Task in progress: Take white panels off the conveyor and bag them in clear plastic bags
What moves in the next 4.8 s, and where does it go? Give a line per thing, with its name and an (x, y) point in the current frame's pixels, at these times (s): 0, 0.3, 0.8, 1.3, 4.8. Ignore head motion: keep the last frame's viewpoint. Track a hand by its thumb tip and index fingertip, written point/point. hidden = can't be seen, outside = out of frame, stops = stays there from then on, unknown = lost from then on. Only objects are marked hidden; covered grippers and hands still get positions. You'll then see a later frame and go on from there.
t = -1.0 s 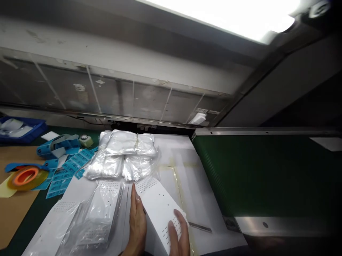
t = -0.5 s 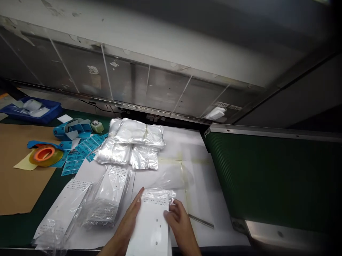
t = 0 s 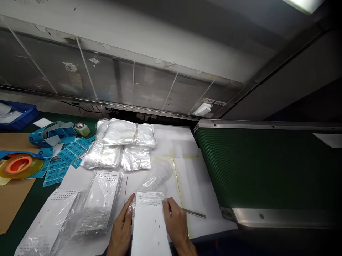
stack of white panels: (150, 226) (153, 245) (165, 249) outside hidden
clear plastic bag: (155, 185) (157, 206) (163, 208) (161, 218) hidden
left hand: (133, 207)/(134, 195) (137, 228)/(138, 209) (142, 239)/(151, 217) (135, 235)/(142, 218) unknown
right hand: (165, 202)/(166, 211) (168, 226)/(171, 240) (177, 232)/(179, 246) (173, 246)/outside (308, 146)/(302, 144)

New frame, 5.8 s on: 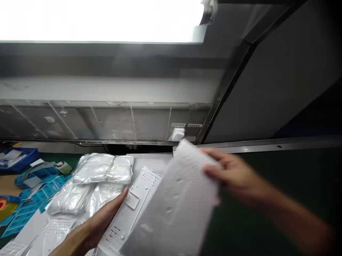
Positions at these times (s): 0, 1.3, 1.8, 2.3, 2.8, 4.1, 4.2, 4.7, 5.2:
stack of white panels: (130, 210) outside outside outside outside outside stops
left hand: (127, 191)/(142, 198) (107, 215)/(108, 210) (101, 208)/(103, 203) (99, 208)/(100, 205) (90, 202)/(92, 203) (99, 211)/(99, 206) (102, 211)/(103, 207) (106, 213)/(104, 213) (107, 213)/(104, 214)

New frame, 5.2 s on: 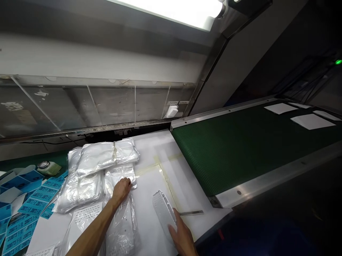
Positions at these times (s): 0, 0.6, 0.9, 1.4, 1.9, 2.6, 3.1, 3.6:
stack of white panels: (164, 215) (165, 214) (166, 214) (145, 196) (137, 189) (132, 204) (146, 202) hidden
clear plastic bag: hidden (121, 179) (122, 178) (123, 179) (113, 179) (133, 195) (133, 226) (147, 189)
left hand: (133, 184)/(130, 186) (131, 181)/(129, 183) (129, 179)/(128, 181) (126, 175)/(126, 178) (98, 173)/(100, 175) (131, 224)/(130, 229) (122, 231)/(120, 228) (122, 206)/(130, 201)
right hand: (172, 225)/(174, 209) (173, 225)/(174, 208) (174, 224)/(175, 207) (152, 195)/(153, 183) (142, 188)/(147, 175) (136, 231)/(133, 223) (156, 210)/(153, 201) unknown

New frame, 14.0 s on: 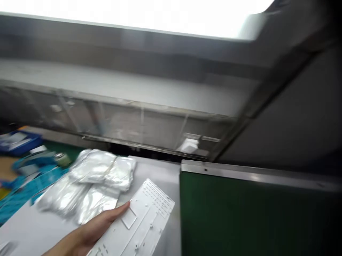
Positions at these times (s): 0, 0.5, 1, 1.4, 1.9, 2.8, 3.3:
stack of white panels: (136, 224) outside outside outside outside outside outside
left hand: (130, 202)/(144, 223) outside outside outside outside (74, 213)/(75, 216) (80, 202)/(82, 199)

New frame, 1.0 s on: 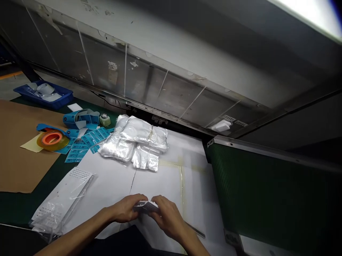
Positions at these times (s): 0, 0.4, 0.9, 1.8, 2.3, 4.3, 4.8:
stack of white panels: (146, 207) (137, 203) (149, 208) (159, 221) (161, 197) hidden (149, 203)
clear plastic bag: hidden hidden hidden (148, 157) (149, 158) (143, 174) (140, 166)
left hand: (139, 213)/(149, 206) (140, 209)/(143, 199) (136, 195)/(142, 188) (141, 161)/(141, 164) (145, 155)/(144, 153) (138, 168)/(142, 168) (131, 172)/(132, 167)
right hand: (153, 212)/(152, 203) (151, 212)/(145, 195) (157, 212)/(155, 202) (172, 226)/(166, 217) (177, 209)/(174, 204) unknown

